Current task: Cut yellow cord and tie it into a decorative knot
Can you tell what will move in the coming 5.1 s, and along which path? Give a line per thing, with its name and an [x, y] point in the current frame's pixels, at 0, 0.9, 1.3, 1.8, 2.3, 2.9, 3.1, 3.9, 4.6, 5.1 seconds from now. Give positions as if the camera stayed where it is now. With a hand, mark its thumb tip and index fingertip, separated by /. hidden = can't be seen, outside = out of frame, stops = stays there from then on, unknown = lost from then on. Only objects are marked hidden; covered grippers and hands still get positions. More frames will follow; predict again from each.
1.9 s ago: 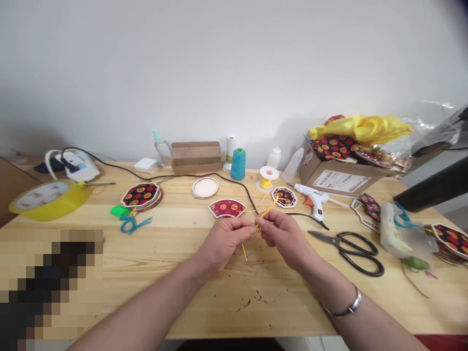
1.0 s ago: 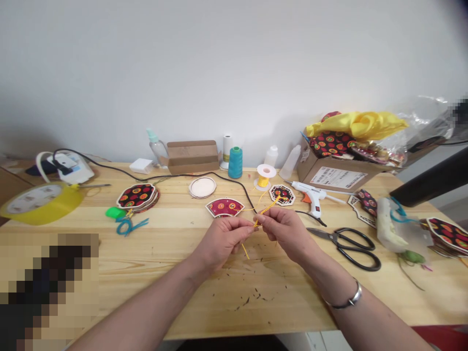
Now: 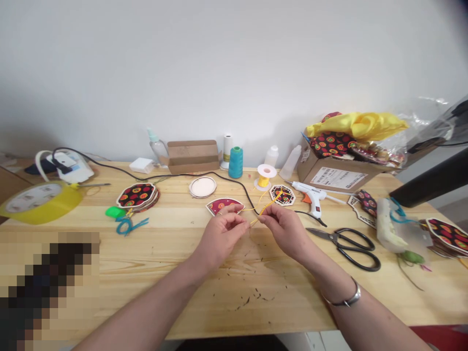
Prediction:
yellow cord piece: [259, 216] [256, 221] [256, 221] [256, 226] [256, 225] [248, 218] [248, 219] [246, 213] [256, 226] [255, 226]
left hand: [251, 222]/[251, 228] [258, 230]/[249, 228] [256, 229]/[259, 223] [256, 229]/[258, 232] [257, 230]/[259, 232] [249, 218]/[249, 221] [248, 217]/[248, 219] [248, 216]/[246, 217] [255, 228]/[252, 235] [255, 225]/[250, 230]
right hand: [260, 215]/[264, 223] [256, 219]/[263, 226] [256, 223]/[259, 231] [253, 224]/[261, 229] [254, 226]/[260, 231] [257, 220]/[261, 231] [254, 223]/[255, 232] [254, 224]/[261, 239] [259, 212]/[262, 224] [278, 191]/[268, 208]

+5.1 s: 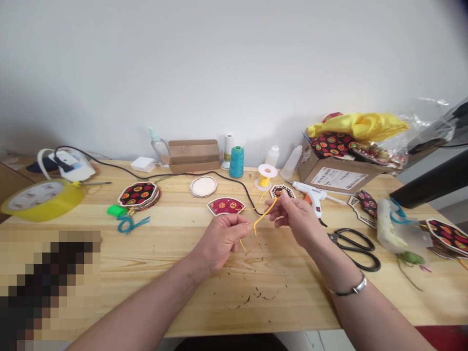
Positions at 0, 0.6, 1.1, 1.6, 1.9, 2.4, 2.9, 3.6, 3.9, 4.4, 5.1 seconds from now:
yellow cord piece: [255, 225] [254, 223] [257, 221] [253, 221] [254, 222] [259, 215] [258, 215] [257, 219] [257, 220] [256, 222] [258, 227]
left hand: [255, 225]/[250, 230] [253, 223]/[254, 228] [256, 224]/[257, 230] [252, 223]/[252, 229] [252, 221]/[254, 229] [252, 222]/[252, 230] [253, 225]/[253, 229] [259, 232]/[257, 241] [259, 227]/[253, 223] [255, 228]/[257, 231] [260, 234]/[261, 236]
right hand: [278, 191]/[268, 207] [252, 219]/[255, 223] [253, 219]/[258, 223] [251, 222]/[258, 225] [253, 220]/[259, 229] [260, 214]/[263, 222] [260, 214]/[263, 222] [256, 217]/[260, 223] [255, 219]/[259, 224] [253, 223]/[260, 229] [256, 230]/[260, 234]

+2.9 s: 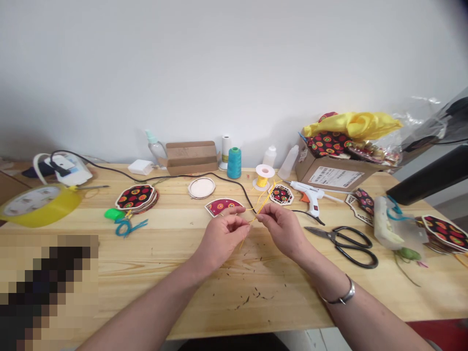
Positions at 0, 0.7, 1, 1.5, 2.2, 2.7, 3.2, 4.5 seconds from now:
yellow cord piece: [257, 215] [255, 219] [255, 220] [255, 222] [256, 228] [248, 218] [244, 217] [255, 218]
left hand: [251, 226]/[252, 230] [257, 233]/[255, 241] [257, 228]/[251, 223] [253, 228]/[256, 232] [258, 234]/[259, 236] [249, 219]/[249, 223] [245, 216]/[247, 219] [254, 224]/[256, 226]
right hand: [258, 214]/[261, 222] [254, 218]/[258, 223] [253, 219]/[257, 225] [252, 223]/[258, 229] [254, 231]/[258, 234] [257, 220]/[260, 230] [249, 235]/[246, 237] [252, 216]/[258, 225]

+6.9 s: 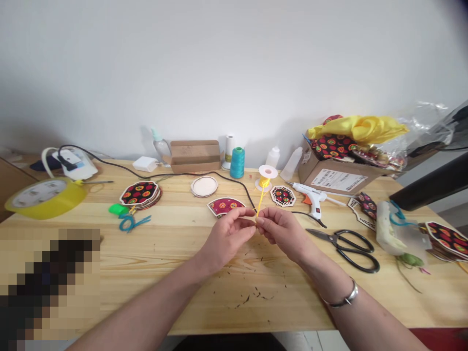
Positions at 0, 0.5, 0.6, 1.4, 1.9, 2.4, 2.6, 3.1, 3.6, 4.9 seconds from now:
yellow cord piece: [257, 217] [255, 219] [255, 219] [252, 220] [248, 217] [245, 214] [245, 213] [255, 219] [257, 221] [260, 216]
left hand: [256, 227]/[255, 214] [254, 227]/[258, 229] [254, 226]/[258, 229] [252, 220]/[253, 225] [250, 216]/[250, 218] [248, 215]/[247, 216] [249, 215]/[248, 216] [255, 223]/[259, 227] [259, 228]/[259, 232] [251, 221]/[252, 227]
right hand: [256, 218]/[259, 226] [254, 220]/[257, 228] [253, 220]/[257, 227] [256, 218]/[252, 221] [253, 227]/[249, 232] [251, 239]/[249, 247] [257, 226]/[253, 232] [254, 216]/[260, 225] [256, 218]/[263, 228] [263, 216]/[264, 224]

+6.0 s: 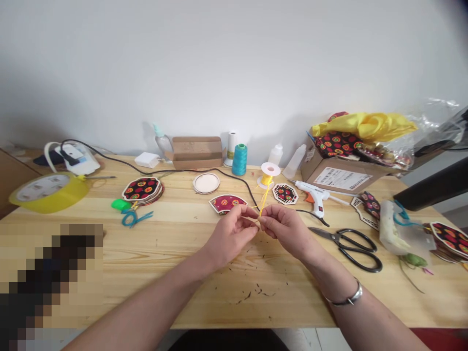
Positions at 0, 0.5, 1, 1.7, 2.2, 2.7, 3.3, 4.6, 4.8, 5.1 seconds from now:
left hand: [260, 227]/[257, 217] [258, 222]/[260, 227] [259, 226]/[261, 228] [258, 226]/[259, 229] [251, 214]/[252, 219] [251, 213]/[253, 217] [255, 214]/[255, 216] [258, 221]/[260, 226] [258, 223]/[259, 228] [256, 220]/[260, 224]
right hand: [259, 219]/[264, 225] [255, 218]/[262, 225] [258, 221]/[262, 225] [258, 223]/[260, 225] [260, 216]/[267, 227] [252, 237]/[252, 243] [259, 212]/[258, 218] [255, 217]/[261, 224] [255, 218]/[263, 226] [257, 217]/[264, 227]

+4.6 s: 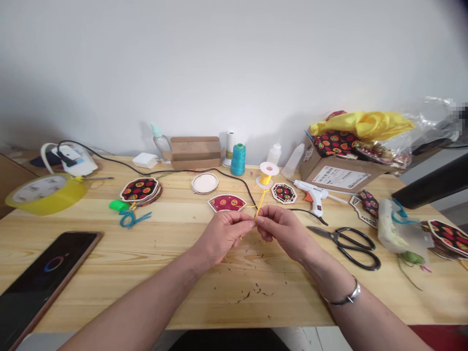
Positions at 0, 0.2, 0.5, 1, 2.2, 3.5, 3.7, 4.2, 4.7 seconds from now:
yellow cord piece: [256, 217] [257, 219] [257, 218] [259, 217] [254, 216] [253, 214] [249, 212] [248, 211] [247, 207]
left hand: [257, 221]/[258, 226] [257, 222]/[258, 227] [255, 219]/[259, 224] [259, 230]/[261, 238] [252, 224]/[258, 221] [252, 217]/[253, 223] [250, 213]/[250, 218] [249, 211]/[249, 213] [248, 209]/[246, 212]
right hand: [254, 217]/[259, 223] [253, 218]/[261, 225] [256, 216]/[262, 227] [260, 213]/[263, 222] [255, 219]/[255, 226] [255, 214]/[253, 219] [257, 216]/[258, 224] [251, 230]/[253, 237] [254, 226]/[252, 223]

